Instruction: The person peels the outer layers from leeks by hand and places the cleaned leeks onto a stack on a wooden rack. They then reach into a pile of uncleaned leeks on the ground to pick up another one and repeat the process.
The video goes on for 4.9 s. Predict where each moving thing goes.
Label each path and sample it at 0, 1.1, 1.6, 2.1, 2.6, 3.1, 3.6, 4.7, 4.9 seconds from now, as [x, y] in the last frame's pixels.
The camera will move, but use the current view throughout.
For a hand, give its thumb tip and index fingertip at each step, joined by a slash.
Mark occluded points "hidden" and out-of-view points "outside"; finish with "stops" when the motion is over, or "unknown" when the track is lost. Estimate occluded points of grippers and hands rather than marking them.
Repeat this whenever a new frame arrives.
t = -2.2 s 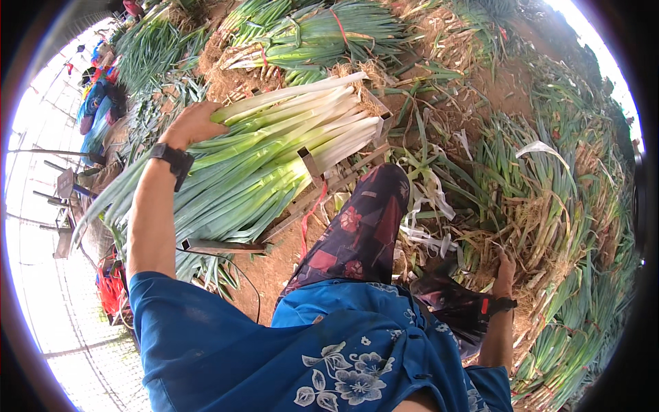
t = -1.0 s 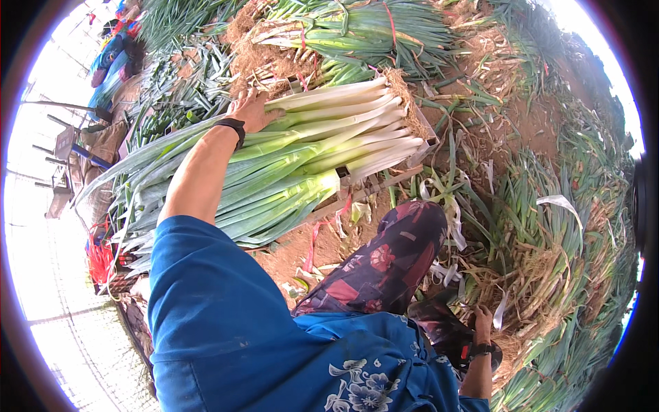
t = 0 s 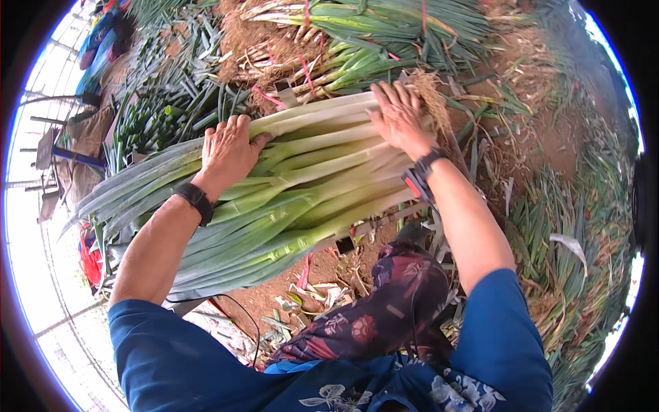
leek with a long white stalk: hidden hidden [546, 345] [567, 341] [551, 355] [517, 310] [522, 296] [492, 291] [492, 293]
left hand: [263, 137]/[246, 125] [245, 83]/[239, 70] [227, 70]/[222, 49] [419, 208]/[439, 174] [528, 341]/[529, 321] [540, 282]/[529, 287] [534, 269]/[536, 272] [494, 254]/[492, 260] [496, 250]/[496, 252]
right hand: [372, 112]/[376, 85] [502, 385]/[504, 380] [534, 351]/[539, 352] [550, 357]/[554, 349] [513, 371]/[516, 360] [439, 371]/[459, 361] [443, 362]/[451, 346] [443, 385]/[428, 372] [441, 385]/[426, 374]

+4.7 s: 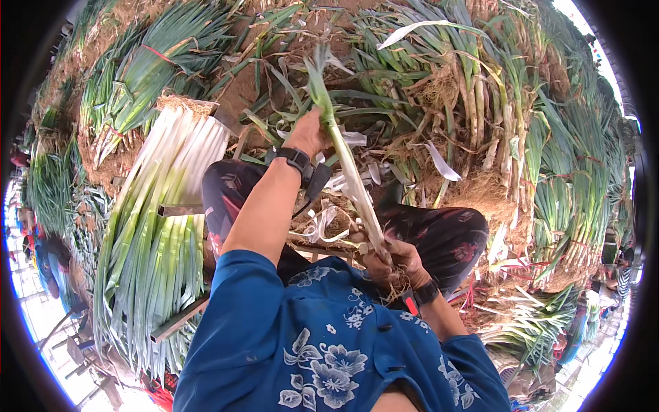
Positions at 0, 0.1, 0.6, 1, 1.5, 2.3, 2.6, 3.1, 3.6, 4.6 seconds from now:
leek with a long white stalk: [333, 126] [332, 126] [326, 103] [324, 102] [331, 103] [321, 111] [319, 114] [319, 125] [319, 112] [241, 102]
green outer leaf with white sheath: hidden hidden hidden hidden hidden [295, 84] [348, 90] [371, 119] [390, 187] [447, 224]
left hand: [324, 106]/[334, 111] [317, 103]/[326, 103] [312, 88]/[321, 87] [316, 94]/[320, 91] [321, 98]/[317, 94] [325, 135]/[331, 119] [329, 140]/[339, 129] [352, 175]/[361, 164] [388, 232]/[395, 217] [205, 73]/[208, 77]
right hand: [391, 237]/[358, 238] [392, 239]/[360, 242] [362, 207]/[354, 202] [355, 212]/[353, 203] [357, 213]/[358, 204] [351, 225]/[355, 215] [348, 229]/[349, 220] [351, 222]/[352, 214] [349, 193]/[349, 180] [467, 215]/[462, 199]

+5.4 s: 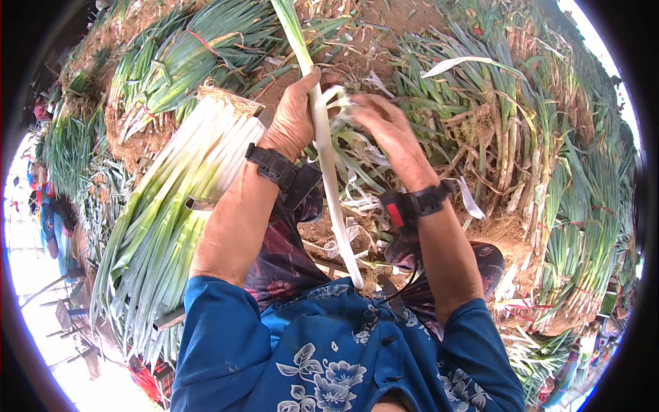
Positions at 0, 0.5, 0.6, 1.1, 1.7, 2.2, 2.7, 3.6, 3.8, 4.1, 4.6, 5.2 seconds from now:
leek with a long white stalk: [318, 111] [327, 104] [326, 107] [246, 102] [194, 116] [120, 196] [167, 217] [172, 183] [172, 183] [172, 183] hidden hidden
thin white strip of leek skin: hidden hidden [341, 118] [397, 159] hidden hidden hidden hidden hidden hidden hidden hidden
left hand: [316, 65]/[335, 77] [324, 81]/[338, 83] [317, 76]/[329, 81] [208, 58]/[215, 68] [135, 97]/[145, 101] [74, 210]/[88, 192] [156, 228]/[144, 212] [161, 174]/[159, 172] [163, 173]/[161, 169] [171, 167]/[164, 160] [144, 186]/[136, 177] [146, 177]/[135, 163]
right hand: [361, 109]/[359, 101] [339, 113]/[344, 109] [345, 113]/[349, 109] [445, 136]/[440, 138] [394, 162]/[394, 154] [287, 135]/[265, 142] [242, 111]/[232, 126] [400, 185]/[388, 182] [388, 193]/[375, 190] [364, 191]/[351, 188] [390, 202]/[384, 203] [506, 180]/[508, 177]

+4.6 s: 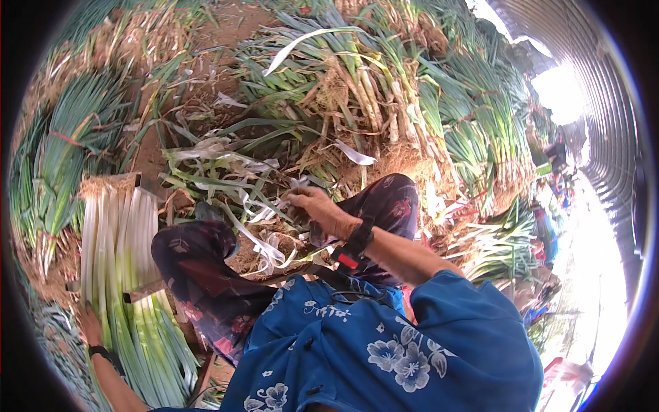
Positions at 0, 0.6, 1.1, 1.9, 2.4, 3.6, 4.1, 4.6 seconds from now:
thick leek with broad green leaves: [348, 78] [348, 78] [359, 79] [386, 70] [377, 67] [377, 80] [397, 97] [378, 114]
left hand: [85, 312]/[73, 307] [81, 302]/[66, 293] [75, 291]/[64, 286] [223, 146]/[225, 128] [352, 114]/[343, 117] [364, 185]/[366, 185] [296, 151]/[300, 136] [378, 102]/[375, 109]
right hand: [287, 196]/[282, 199] [379, 121]/[380, 118] [362, 119]/[367, 120] [380, 95]/[373, 97] [351, 107]/[349, 98] [377, 105]/[365, 102] [391, 129]/[378, 128] [385, 187]/[370, 189]

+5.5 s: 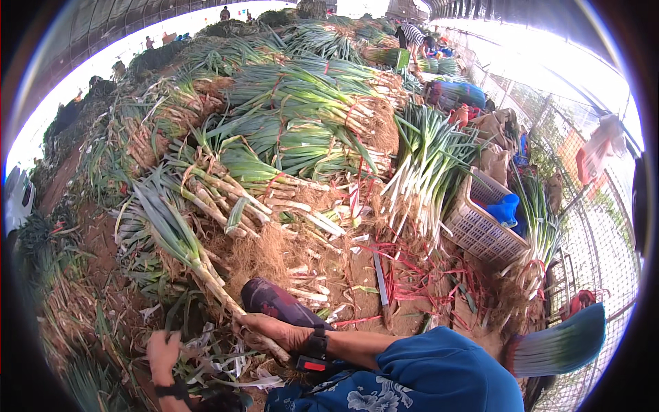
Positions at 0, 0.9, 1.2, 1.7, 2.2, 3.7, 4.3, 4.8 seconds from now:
thick leek with broad green leaves: [200, 270] [138, 311] [147, 320] [154, 331] [138, 356] [148, 333] [146, 332] [157, 321]
left hand: [171, 336]/[161, 329] [115, 307]/[115, 296] [124, 313]/[130, 304] [126, 324]/[131, 315] [126, 352]/[123, 344] [130, 335]/[134, 324] [135, 340]/[138, 328] [144, 338]/[143, 332]
right hand: [236, 318]/[237, 332] [144, 320]/[135, 310] [150, 320]/[149, 309] [171, 332]/[178, 330] [221, 310]/[220, 321] [208, 357]/[215, 353] [207, 361]/[211, 356] [216, 352]/[217, 361]

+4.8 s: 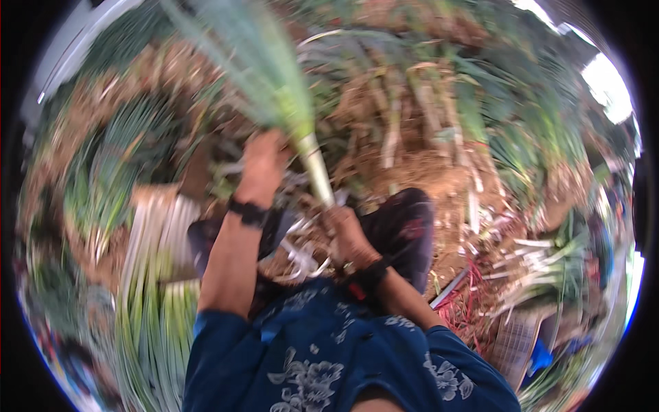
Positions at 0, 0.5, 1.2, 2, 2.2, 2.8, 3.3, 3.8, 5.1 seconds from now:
thick leek with broad green leaves: [303, 136] [286, 144] [276, 160] [226, 174] [221, 180] [204, 189] [247, 184] [260, 175] [236, 173]
left hand: [276, 135]/[282, 131] [272, 138]/[278, 136] [277, 164]/[285, 167] [186, 149]/[218, 138] [175, 156]/[211, 149] [179, 161]/[196, 159] [230, 148]/[245, 147] [247, 173]/[257, 159] [229, 158]/[233, 154]
right hand: [324, 208]/[313, 213] [310, 205]/[301, 219] [312, 209]/[298, 241] [277, 201]/[258, 214] [293, 198]/[282, 204] [327, 184]/[322, 183] [258, 210]/[255, 213] [281, 211]/[275, 227] [289, 179]/[287, 175]

